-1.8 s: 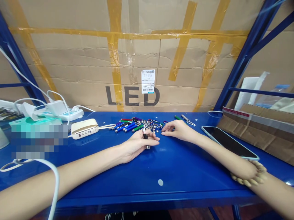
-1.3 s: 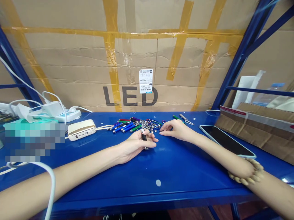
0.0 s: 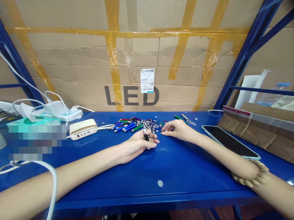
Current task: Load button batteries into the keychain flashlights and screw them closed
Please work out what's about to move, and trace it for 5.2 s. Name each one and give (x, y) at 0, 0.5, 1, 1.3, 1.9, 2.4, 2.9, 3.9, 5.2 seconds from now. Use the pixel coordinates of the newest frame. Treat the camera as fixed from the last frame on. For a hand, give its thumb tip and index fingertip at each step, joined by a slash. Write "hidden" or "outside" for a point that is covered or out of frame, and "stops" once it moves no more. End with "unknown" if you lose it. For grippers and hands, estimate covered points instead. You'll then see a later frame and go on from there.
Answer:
black keychain flashlight: (147, 138) (146, 137) (145, 137) (145, 137) (140, 132) (140, 133) (141, 131) (145, 134) (146, 135)
left hand: (158, 145)/(150, 134) (158, 145)/(148, 134) (160, 145)/(150, 135) (160, 144)/(150, 135) (156, 136)/(147, 130) (154, 134)/(144, 128) (156, 131)/(142, 131) (158, 139)/(152, 128) (158, 140)/(151, 130)
right hand: (161, 133)/(162, 133) (161, 133)/(162, 132) (161, 133)/(161, 133) (161, 133)/(160, 133) (154, 135)/(149, 134) (154, 134)/(145, 133) (154, 134)/(146, 128) (158, 135)/(153, 140) (160, 134)/(155, 143)

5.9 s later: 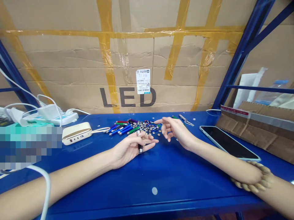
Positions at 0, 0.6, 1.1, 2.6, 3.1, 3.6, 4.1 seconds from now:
black keychain flashlight: (140, 144) (134, 134) (138, 141) hidden (132, 133) (140, 141) (143, 147)
left hand: (147, 145)/(145, 137) (148, 135)/(139, 137) (150, 142)/(137, 148) (147, 143)/(146, 141) (134, 143)/(134, 128) (139, 157)/(144, 135) (142, 164)/(146, 140)
right hand: (161, 118)/(153, 123) (156, 136)/(156, 135) (156, 139)/(155, 137) (153, 134)/(151, 133) (155, 130)/(153, 130) stops

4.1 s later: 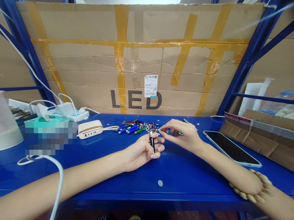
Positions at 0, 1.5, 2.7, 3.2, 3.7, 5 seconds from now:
black keychain flashlight: (152, 143) (151, 143) (152, 146) (151, 141) (150, 142) (142, 136)
silver button battery: (159, 130) (163, 125) (161, 127) (160, 125) (152, 138) hidden
left hand: (151, 158)/(155, 138) (150, 156)/(154, 137) (149, 158)/(154, 139) (150, 155)/(153, 143) (149, 154)/(152, 148) (149, 143)/(147, 133)
right hand: (163, 131)/(161, 131) (165, 126)/(164, 126) (164, 128)/(163, 128) (162, 127)/(160, 127) (156, 139)/(154, 139) (158, 139)/(154, 133)

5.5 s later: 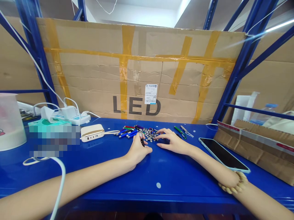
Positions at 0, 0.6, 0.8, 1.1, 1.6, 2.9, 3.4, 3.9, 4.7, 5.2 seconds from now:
black keychain flashlight: (142, 141) (141, 140) (141, 141) (141, 143) (141, 144) (145, 145) (144, 146) (148, 144) (146, 141) (147, 144)
silver button battery: hidden hidden hidden hidden hidden (157, 144) (155, 140) (151, 140) hidden hidden
left hand: (150, 150)/(146, 139) (150, 146)/(146, 138) (149, 145)/(146, 137) (148, 145)/(144, 137) (146, 144)/(142, 134) (145, 133)/(145, 139) (147, 135)/(148, 142) (149, 138)/(148, 145) stops
right hand: (157, 145)/(153, 140) (158, 144)/(156, 143) (158, 144)/(155, 143) (158, 145)/(156, 144) (158, 145)/(156, 144) (158, 146)/(157, 144) (156, 142)/(156, 142) (154, 142)/(151, 141) (157, 137)/(152, 133) (160, 141)/(156, 141)

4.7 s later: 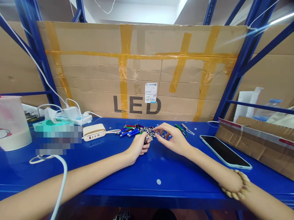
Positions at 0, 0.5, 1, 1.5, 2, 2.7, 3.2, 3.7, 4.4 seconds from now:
left hand: (148, 136)/(148, 141) (149, 138)/(148, 143) (148, 137)/(148, 142) (149, 138)/(148, 143) (149, 138)/(149, 143) (148, 137)/(148, 143) (147, 134)/(148, 142) (145, 133)/(146, 136) (152, 143)/(149, 144)
right hand: (157, 135)/(152, 132) (160, 139)/(156, 139) (159, 140)/(155, 139) (160, 141)/(155, 137) (160, 142)/(155, 138) (159, 144)/(155, 141) (159, 145)/(156, 143) (158, 146)/(160, 145) (156, 136)/(154, 136)

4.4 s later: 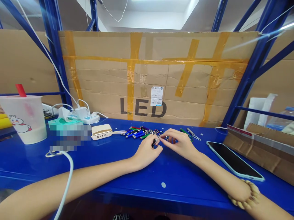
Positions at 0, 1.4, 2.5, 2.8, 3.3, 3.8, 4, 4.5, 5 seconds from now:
black keychain flashlight: (155, 142) (149, 140) (155, 146) (150, 135) (145, 137) (147, 137) (146, 136) (145, 135) (147, 137)
silver button battery: hidden hidden (168, 136) (169, 133) (150, 123) (154, 126) (150, 131) (150, 133) (150, 136)
left hand: (158, 146)/(155, 146) (154, 142)/(151, 143) (158, 149)/(158, 146) (153, 136)/(153, 139) (149, 138)/(143, 142) (148, 138)/(144, 141) (149, 137)/(145, 142) (149, 135)/(145, 142) (150, 138)/(147, 145)
right hand: (162, 139)/(160, 139) (172, 130)/(169, 126) (168, 136)/(169, 139) (170, 132)/(170, 134) (152, 124)/(150, 125) (156, 126)/(154, 127) (153, 131)/(151, 131) (151, 133)/(150, 134) (151, 136)/(152, 138)

